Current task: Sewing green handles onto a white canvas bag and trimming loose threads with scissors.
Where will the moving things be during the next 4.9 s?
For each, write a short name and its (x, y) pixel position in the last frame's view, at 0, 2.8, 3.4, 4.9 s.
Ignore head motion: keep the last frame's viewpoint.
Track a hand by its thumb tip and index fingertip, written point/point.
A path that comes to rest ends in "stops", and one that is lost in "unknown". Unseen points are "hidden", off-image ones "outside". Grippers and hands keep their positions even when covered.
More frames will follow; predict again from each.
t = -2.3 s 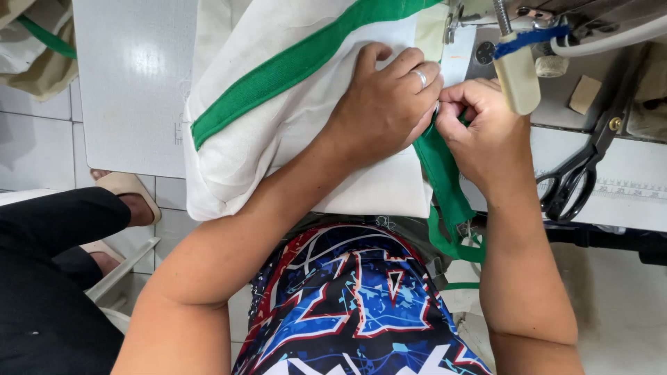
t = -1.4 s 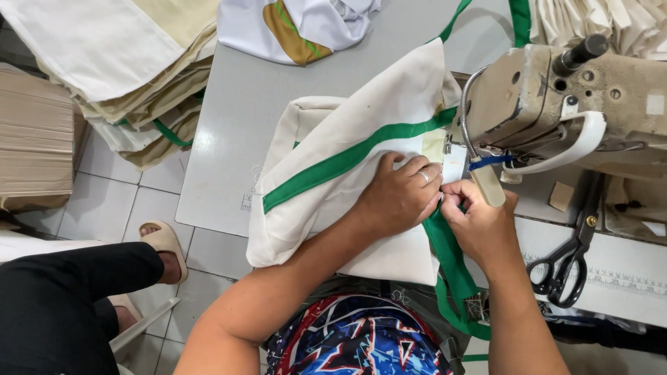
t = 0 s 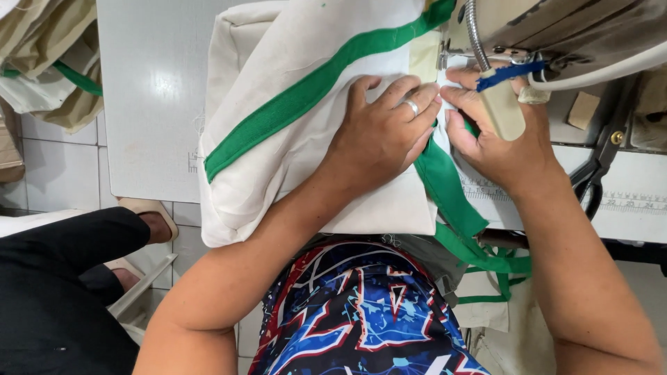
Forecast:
white canvas bag with green handles: (318, 115) (307, 109) (350, 121) (327, 142)
left hand: (427, 122)/(437, 103) (409, 149)/(420, 105) (409, 64)/(433, 52) (393, 228)/(392, 138)
right hand: (456, 103)/(441, 92) (536, 225)/(554, 197) (402, 189)/(441, 137) (457, 192)/(473, 181)

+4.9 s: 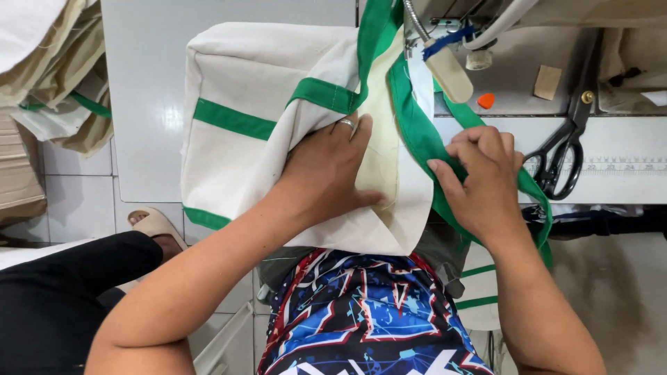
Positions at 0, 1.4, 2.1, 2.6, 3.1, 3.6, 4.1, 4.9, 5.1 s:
left hand: (377, 205)/(366, 119) (349, 247)/(370, 252) (391, 145)/(397, 130) (378, 161)/(386, 156) (376, 159)/(373, 166) (386, 166)/(385, 168) (391, 170)/(392, 169) (398, 188)/(398, 180) (407, 145)/(409, 131)
right hand: (434, 165)/(448, 154) (381, 191)/(375, 177) (404, 165)/(423, 165) (428, 172)/(431, 169) (410, 163)/(429, 149) (411, 171)/(427, 151) (415, 163)/(427, 151) (411, 179)/(406, 157) (415, 178)/(411, 169)

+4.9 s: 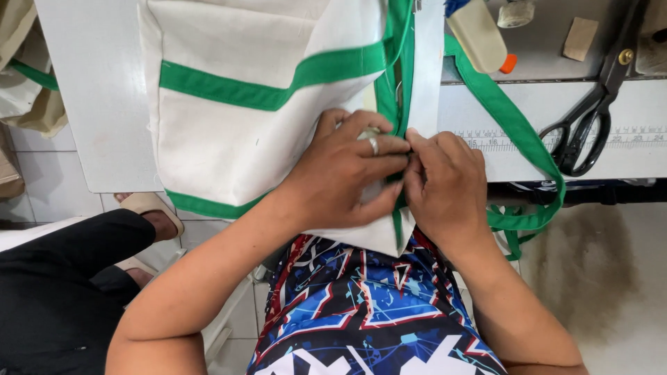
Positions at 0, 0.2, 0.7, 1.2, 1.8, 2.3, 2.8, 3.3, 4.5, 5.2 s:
white canvas bag with green handles: (292, 106) (293, 103) (293, 101) (286, 100) (281, 97) (279, 89) (299, 87) (323, 84) (299, 95) (287, 106)
left hand: (403, 176)/(402, 166) (413, 124)/(416, 106) (416, 119)/(415, 83) (411, 128)/(415, 73) (412, 116)/(413, 62) (416, 101)/(413, 42) unknown
right hand: (416, 159)/(410, 135) (421, 160)/(416, 150) (419, 158)/(408, 140) (425, 77)/(421, 48) (425, 72)/(424, 38) (432, 65)/(429, 23) (448, 71)/(438, 36) (399, 219)/(409, 199) (471, 180)/(472, 181) (411, 135)/(422, 149)

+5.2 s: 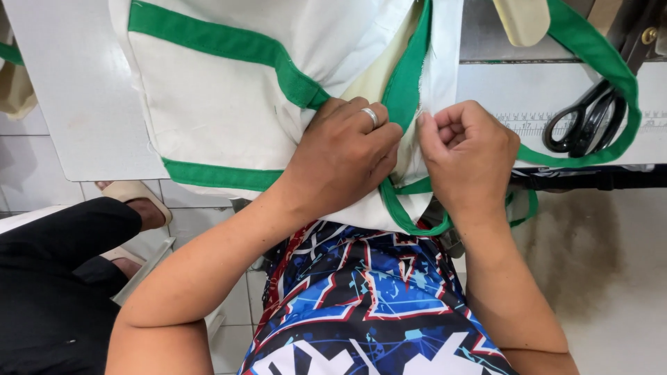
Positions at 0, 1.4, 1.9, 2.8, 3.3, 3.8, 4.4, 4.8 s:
white canvas bag with green handles: (292, 83) (297, 81) (302, 84) (324, 56) (316, 49) (283, 79) (279, 61) (290, 63)
left hand: (392, 138)/(379, 149) (418, 150)/(425, 148) (424, 147)/(431, 143) (467, 98)/(430, 69) (463, 87)/(453, 56) (428, 114)/(430, 51) (434, 97)/(426, 23) (419, 126)/(401, 101)
right hand: (424, 117)/(436, 132) (440, 142)/(428, 117) (431, 151)/(420, 122) unknown

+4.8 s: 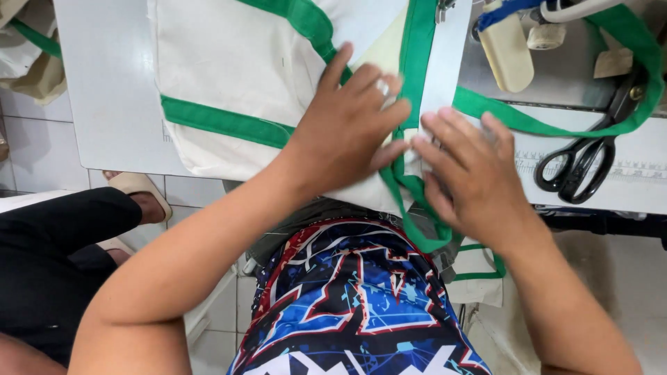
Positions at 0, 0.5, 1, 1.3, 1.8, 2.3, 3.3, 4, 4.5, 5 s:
white canvas bag with green handles: (297, 68) (303, 80) (308, 90) (305, 91) (302, 91) (297, 94) (300, 94) (303, 95) (303, 90) (299, 84)
left hand: (410, 138)/(395, 113) (380, 178)/(384, 179) (409, 159)/(408, 135) (401, 175)/(411, 134) (398, 173)/(400, 134) (411, 184)/(392, 135) (401, 119)/(394, 134) (426, 116)/(411, 140) (415, 122)/(397, 135) (419, 139)/(421, 122)
right hand: (427, 174)/(414, 141) (393, 200)/(383, 200) (413, 217)/(405, 212) (409, 216)/(404, 217) (416, 139)/(437, 134) (436, 127)/(442, 117) (434, 129)/(447, 109) (438, 140)/(445, 116) (432, 141)/(424, 136) (438, 101)/(447, 68)

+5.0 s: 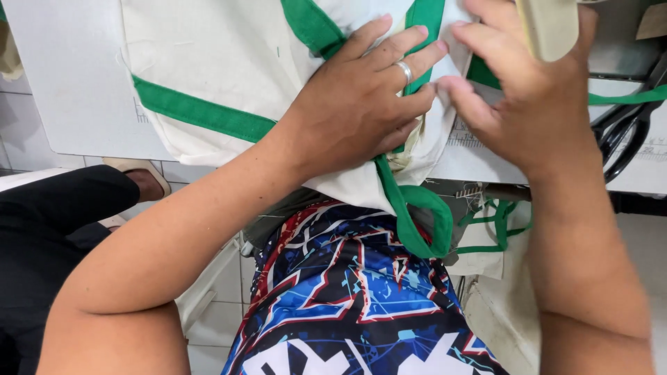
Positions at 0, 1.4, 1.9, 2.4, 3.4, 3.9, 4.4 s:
white canvas bag with green handles: (281, 52) hidden hidden (341, 38) (299, 23) (294, 19) (282, 24)

